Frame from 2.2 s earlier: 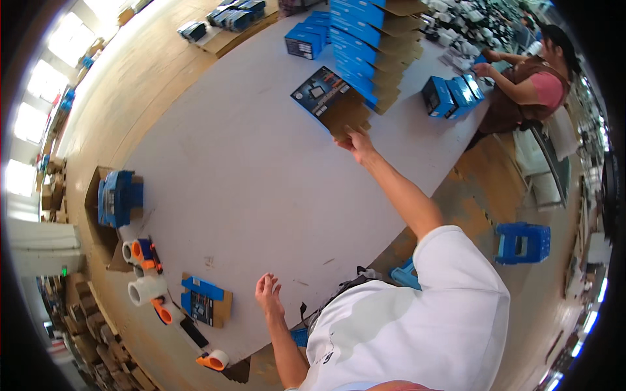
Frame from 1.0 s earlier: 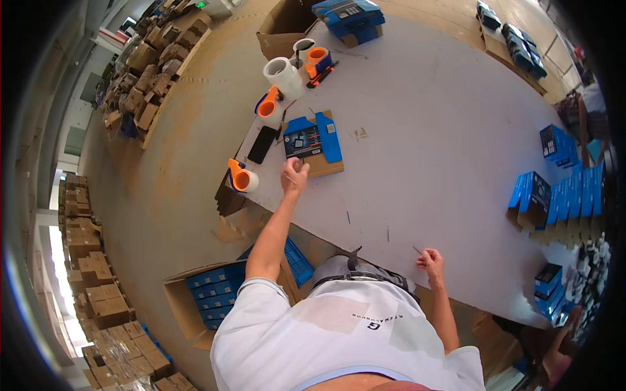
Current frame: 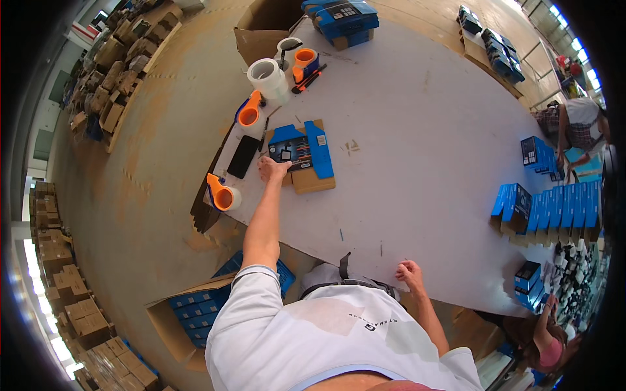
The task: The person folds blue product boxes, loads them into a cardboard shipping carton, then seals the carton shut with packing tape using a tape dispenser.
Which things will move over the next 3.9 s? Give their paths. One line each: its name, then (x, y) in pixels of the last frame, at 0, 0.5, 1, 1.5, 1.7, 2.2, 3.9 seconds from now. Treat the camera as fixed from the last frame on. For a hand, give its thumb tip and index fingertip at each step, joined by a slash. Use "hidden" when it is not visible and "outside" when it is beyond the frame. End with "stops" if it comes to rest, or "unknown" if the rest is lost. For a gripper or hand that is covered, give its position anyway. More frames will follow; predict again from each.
blue product box: (301, 154) (299, 154) (372, 212) (403, 256) (413, 258) (406, 260) (399, 269)
left hand: (289, 164)/(266, 158) (288, 162)/(266, 158) (328, 217)/(331, 207) (388, 226)/(393, 221) (392, 214)/(387, 220) (384, 210)/(377, 215) (374, 249)/(372, 244)
right hand: (401, 265)/(399, 265) (396, 269)/(396, 269) (401, 218)/(402, 213) (416, 225)/(421, 221) (417, 229)/(423, 224) (408, 236)/(415, 237) (388, 255)/(389, 249)

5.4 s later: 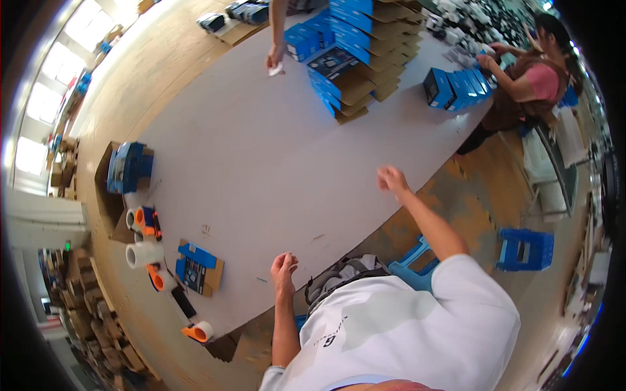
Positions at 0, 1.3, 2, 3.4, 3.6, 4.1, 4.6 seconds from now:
row of closed blue boxes: (458, 88) (458, 88) (453, 92) (285, 245) (291, 243) (273, 310) outside
left hand: (289, 255)/(291, 254) (383, 177)/(375, 169) (427, 124)/(409, 97) (270, 255)/(255, 265) (264, 256)/(257, 258) (274, 347)/(269, 336) outside
right hand: (381, 170)/(381, 173) (479, 110)/(487, 112) (475, 99)/(474, 104) (315, 195)/(319, 190) (315, 186)/(319, 178) (241, 258)/(240, 235) outside

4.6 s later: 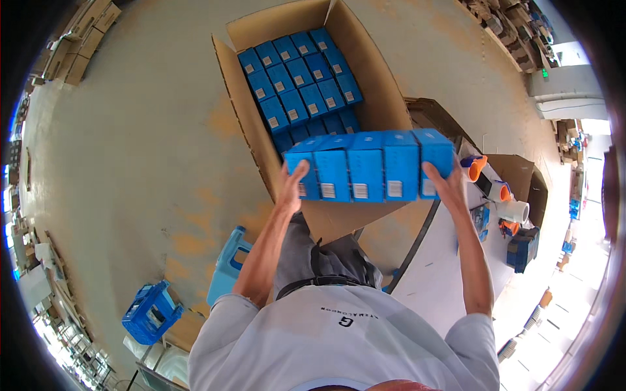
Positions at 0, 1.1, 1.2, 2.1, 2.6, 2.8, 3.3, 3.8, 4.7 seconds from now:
row of closed blue boxes: (367, 167) (326, 131) stops
row of closed blue boxes: (422, 373) (422, 373) (422, 373) (422, 373) (422, 373) (422, 373) (423, 367) (430, 345) (408, 315)
left hand: (307, 162)/(303, 149) (271, 132)/(255, 125) (293, 128)/(279, 115) (392, 261)/(399, 258) (413, 334)/(420, 335) (422, 346)/(431, 349) (423, 360)/(436, 355) (427, 323)/(441, 314) (410, 290)/(407, 265)
right hand: (427, 165)/(437, 148) (347, 137)/(355, 119) (361, 165)/(369, 149) (381, 315)/(383, 313) (413, 364)/(411, 371) (418, 373)/(412, 381) (417, 373)/(409, 383) (411, 354)/(410, 353) (407, 330)/(410, 328)

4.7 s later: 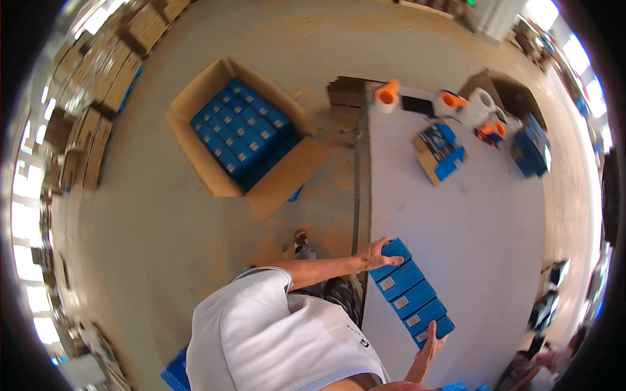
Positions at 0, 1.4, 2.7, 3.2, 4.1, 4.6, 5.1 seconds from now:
row of closed blue boxes: (411, 293) (249, 149) (240, 146) hidden hidden hidden hidden
cardboard shipping carton: (245, 135) (245, 135) (245, 135) (244, 129) (246, 137) (253, 124) (254, 138)
left hand: (399, 259)/(391, 237) (229, 172)/(232, 183) (230, 166)/(235, 158) (194, 134)/(196, 127) (207, 126)/(217, 116) (227, 95)/(232, 87) (210, 167)/(222, 141)
right hand: (432, 317)/(441, 316) (282, 131)/(294, 130) (348, 212)/(354, 208) (239, 196)/(258, 175) (198, 204)/(222, 189) (255, 163)/(275, 160) (268, 88)/(286, 73)

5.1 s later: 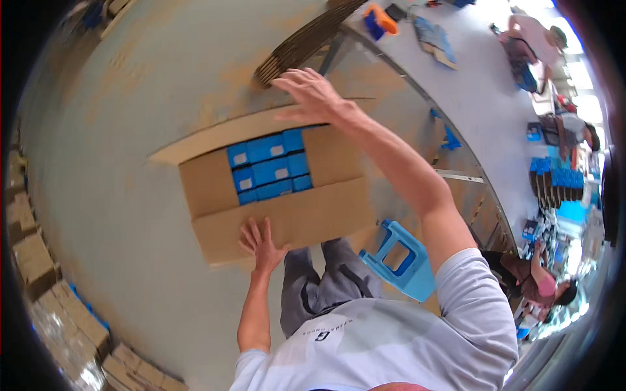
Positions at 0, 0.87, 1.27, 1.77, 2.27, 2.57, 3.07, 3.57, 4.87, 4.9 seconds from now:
cardboard shipping carton: (274, 181) (267, 199) (266, 194) (272, 201) (270, 206) (270, 207) (275, 204) (268, 195) stops
orange and blue tape dispenser: (379, 22) (379, 22) (379, 22) (379, 22) (379, 22) (369, 22) (290, 177) (301, 191) (245, 209) (243, 209)
left hand: (290, 247)/(266, 219) (283, 210)/(264, 195) (285, 210)/(269, 198) (273, 211)/(263, 199) (257, 222)/(249, 213) (258, 217)/(251, 205) (263, 212)/(255, 203) (226, 215)/(222, 201) (221, 206)/(228, 204) (221, 206)/(228, 204)
right hand: (285, 122)/(282, 89) (323, 109)/(326, 100) (199, 104)/(210, 113) (231, 112)/(240, 108) (328, 75)/(331, 58) (370, 15)/(382, 3) (310, 184)/(299, 171) (319, 196)/(297, 183) (265, 215)/(238, 202) (266, 215)/(239, 202)

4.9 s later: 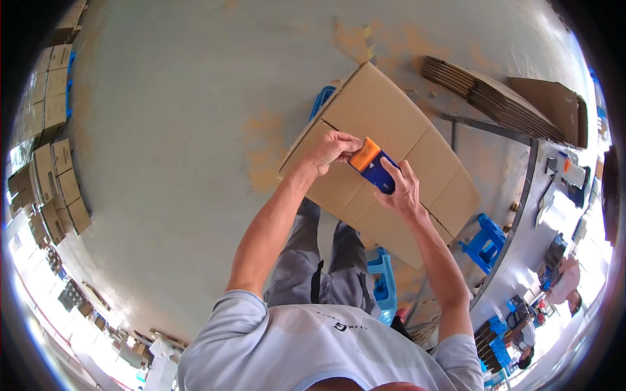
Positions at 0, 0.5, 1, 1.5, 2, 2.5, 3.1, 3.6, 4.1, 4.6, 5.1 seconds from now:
cardboard shipping carton: (379, 166) (379, 166) (383, 174) (397, 181) (430, 195) (430, 191) (409, 179) (409, 179) (383, 160) (393, 179) (409, 171)
orange and blue tape dispenser: (376, 166) (365, 158) (363, 151) (410, 195) (457, 244) (446, 239) (476, 262) (466, 254) (462, 247) (402, 295) (369, 261)
left hand: (362, 141)/(365, 145) (299, 97)/(300, 100) (303, 108)/(297, 102) (323, 91)/(302, 80) (429, 242)/(458, 226) (415, 243)/(427, 232) (461, 227)/(455, 231) (461, 202)/(459, 201) (463, 161)/(462, 155) (473, 176)/(476, 173) (390, 250)/(393, 256)
right hand: (381, 188)/(384, 159) (370, 184)/(371, 149) (354, 176)/(356, 141) (400, 216)/(399, 191) (444, 254)/(450, 238) (433, 246)/(437, 230) (449, 266)/(471, 254) (436, 258)/(457, 247) (435, 244)/(455, 239) (378, 298)/(401, 290) (354, 260)/(363, 250)

